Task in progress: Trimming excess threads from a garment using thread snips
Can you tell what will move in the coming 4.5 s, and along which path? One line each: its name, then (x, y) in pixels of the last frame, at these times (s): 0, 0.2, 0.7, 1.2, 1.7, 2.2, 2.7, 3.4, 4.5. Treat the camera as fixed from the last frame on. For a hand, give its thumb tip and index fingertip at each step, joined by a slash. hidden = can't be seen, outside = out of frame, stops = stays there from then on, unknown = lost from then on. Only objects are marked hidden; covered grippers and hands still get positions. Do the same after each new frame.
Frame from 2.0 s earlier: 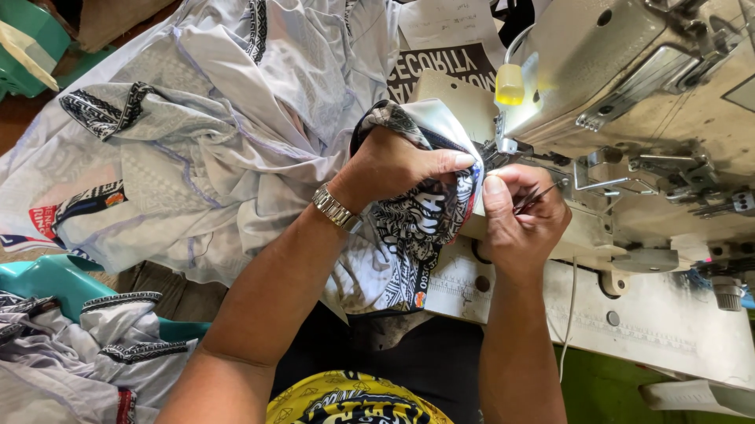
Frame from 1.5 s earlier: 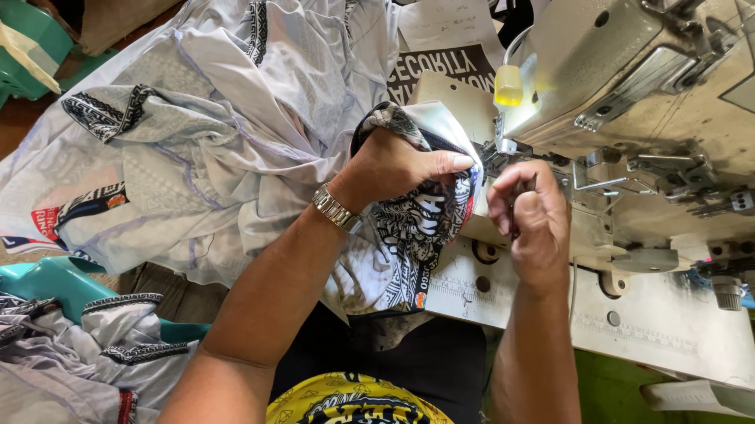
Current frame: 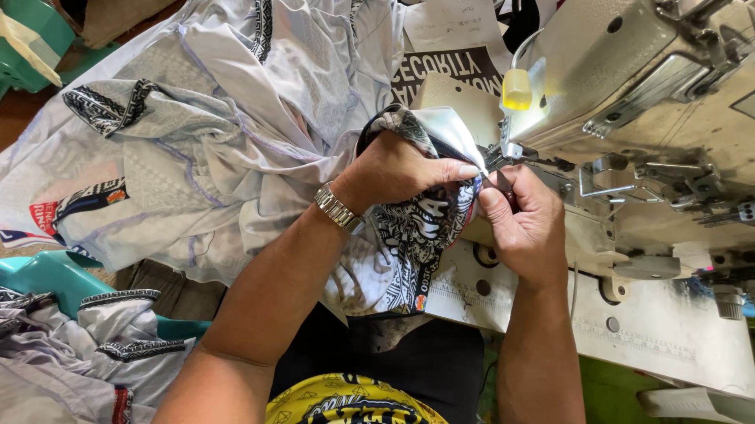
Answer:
white jersey with black patterned panels: (293, 183) (292, 185) (292, 184) (294, 185) (295, 188) (300, 193) (305, 194) stops
black thread snips: (505, 188) (512, 201) (507, 188) (521, 197) (504, 200) (534, 202) (529, 218) (512, 202) (514, 197)
left hand: (491, 174)/(473, 159) (497, 183)/(472, 169) (490, 176)/(475, 151) (491, 170)/(475, 151) (496, 164)/(478, 153) (481, 181)/(462, 180) (493, 168)/(471, 171) stops
right hand: (487, 185)/(487, 198) (488, 196)/(491, 205) (499, 188)/(492, 202) (490, 176)/(496, 183) (463, 193)/(480, 188) (499, 180)/(497, 187) (545, 216)/(500, 194) (495, 200)/(495, 197) (498, 196)/(496, 192)

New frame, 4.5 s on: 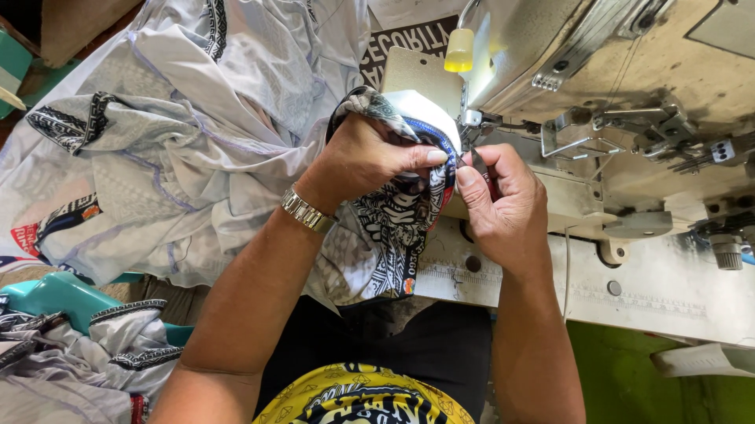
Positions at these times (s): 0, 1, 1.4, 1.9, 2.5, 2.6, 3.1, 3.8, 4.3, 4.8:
black thread snips: (481, 168) (491, 175) (494, 181) (482, 165) (480, 156) (480, 155) (466, 147) stops
left hand: (448, 141)/(432, 147) (445, 145)/(428, 149) (449, 145)/(431, 148) (448, 142)/(432, 142) (451, 117)/(430, 121) (449, 122)/(429, 119) (442, 118)/(429, 119) (442, 124)/(428, 120) (438, 118)/(425, 117) (442, 123)/(428, 124)
right hand: (464, 169)/(464, 166) (455, 168)/(471, 151) (467, 168)/(470, 168) (466, 166)/(460, 166) (466, 158)/(463, 158) (462, 155)/(461, 156) (453, 150)/(454, 160) stops

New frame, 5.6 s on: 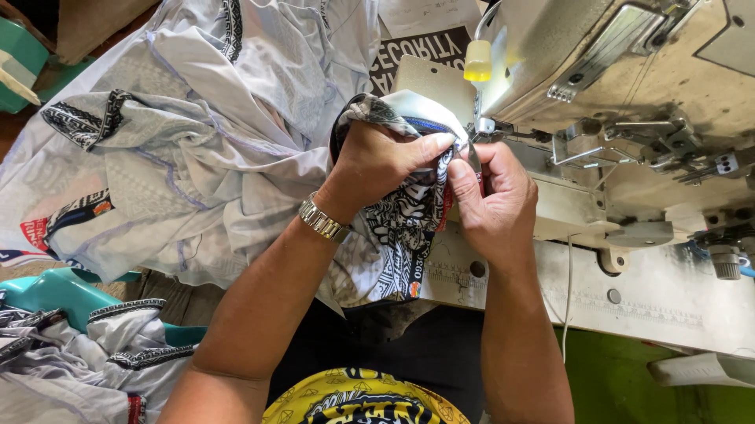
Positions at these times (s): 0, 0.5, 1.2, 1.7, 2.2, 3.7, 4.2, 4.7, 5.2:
white jersey with black patterned panels: (277, 188) (276, 189) (276, 189) (277, 185) (254, 185) (263, 205) (259, 204) (259, 202) (262, 209)
black thread snips: (474, 159) (477, 158) (483, 162) (471, 185) (430, 215) (423, 254) (423, 251) (420, 254) (414, 255)
left hand: (454, 128)/(442, 129) (455, 129)/(444, 132) (449, 134)/(438, 129) (438, 159)/(405, 197) (396, 161)/(364, 197) (392, 245)/(394, 234) (359, 235)/(369, 231) (369, 242)/(374, 241) (383, 259)/(387, 253)
right hand: (457, 162)/(458, 167) (462, 158)/(464, 165) (465, 164)/(467, 169) (430, 166)/(453, 156) (417, 219)/(403, 232) (402, 248)/(397, 261) (402, 244)/(401, 263) (403, 252)/(396, 264) (397, 251)/(391, 268)

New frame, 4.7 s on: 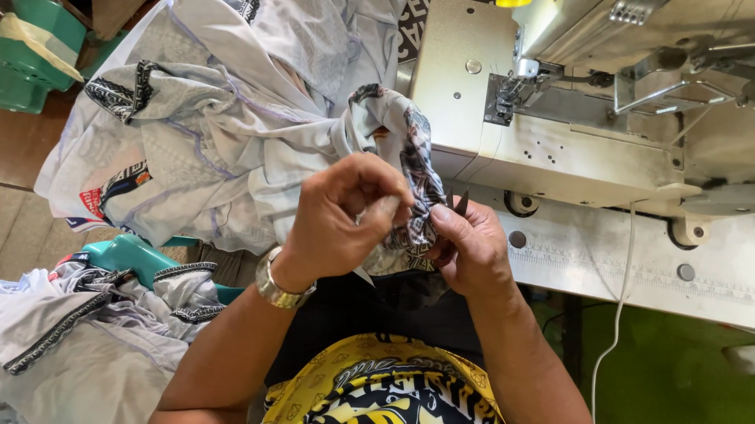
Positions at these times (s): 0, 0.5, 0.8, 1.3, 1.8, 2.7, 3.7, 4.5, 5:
white jersey with black patterned panels: (288, 159) (287, 164) (289, 164) (286, 165) (286, 164) (285, 159) (295, 142) stops
black thread snips: (457, 213) (450, 215) (455, 215) (453, 215) (450, 212) (443, 207) (463, 202) (518, 148) (529, 145)
left hand: (398, 198)/(403, 196) (412, 215)/(416, 208) (398, 206)/(408, 203) (416, 209)/(423, 199) (417, 206)/(421, 194) (397, 177)/(397, 186) (427, 117)/(440, 104) (446, 77)/(450, 72) (460, 103)/(465, 100)
right hand: (437, 212)/(430, 225) (432, 210)/(425, 229) (437, 211)/(429, 232) (425, 213)/(423, 232) (425, 211)/(422, 227) (417, 210)/(411, 213) (421, 187)/(429, 152) (483, 115)/(476, 85) (495, 104)/(498, 95)

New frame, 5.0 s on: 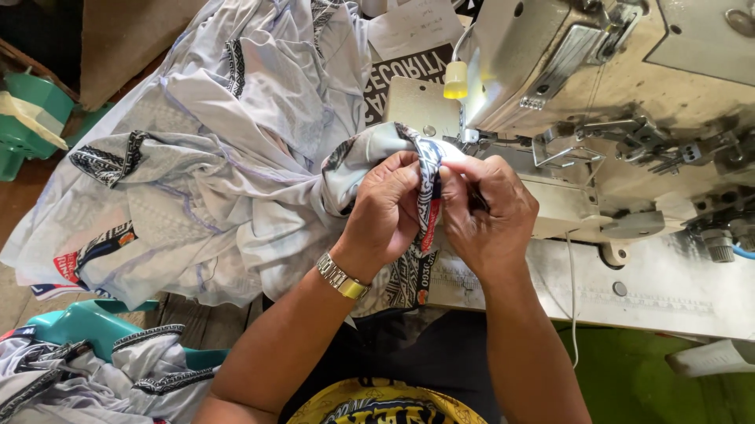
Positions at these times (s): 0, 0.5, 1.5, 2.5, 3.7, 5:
white jersey with black patterned panels: (281, 200) (281, 201) (283, 204) (285, 208) (284, 204) (263, 209)
black thread snips: (477, 199) (500, 198) (506, 198) (486, 218) (509, 207) (467, 228)
left hand: (419, 165)/(422, 162) (421, 172)/(424, 170) (438, 187)/(440, 192) (457, 175)/(455, 178) (432, 175)/(431, 173) (392, 201)/(390, 204)
right hand: (447, 168)/(449, 161) (468, 174)/(466, 175) (465, 183)/(464, 193) (466, 188)/(474, 201) (471, 190)/(469, 199) (436, 223)/(432, 208)

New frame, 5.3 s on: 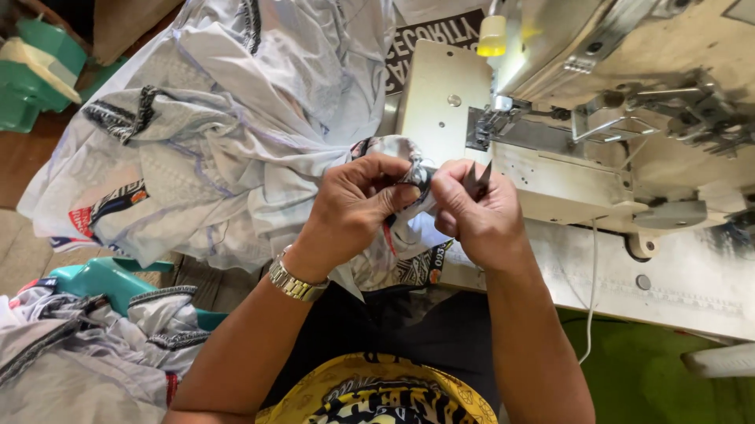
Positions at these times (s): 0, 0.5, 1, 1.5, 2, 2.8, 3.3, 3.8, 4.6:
black thread snips: (475, 186) (483, 181) (509, 193) (480, 180) (475, 177) (486, 149) (486, 148) (492, 146) (485, 151)
left hand: (417, 190)/(415, 178) (419, 199)/(408, 173) (441, 150)/(427, 131) (445, 149)/(435, 130) (440, 147)/(430, 127) (460, 118)/(449, 102) (459, 117)/(448, 102) (460, 124)/(448, 109) (455, 125)/(444, 109)
right hand: (440, 179)/(434, 191) (434, 171)/(441, 187) (499, 171)/(479, 164) (461, 173)/(449, 183) (459, 173)/(449, 184) (469, 144)/(459, 159) (469, 145)/(459, 160) (476, 142)/(464, 162) (470, 148)/(464, 168)

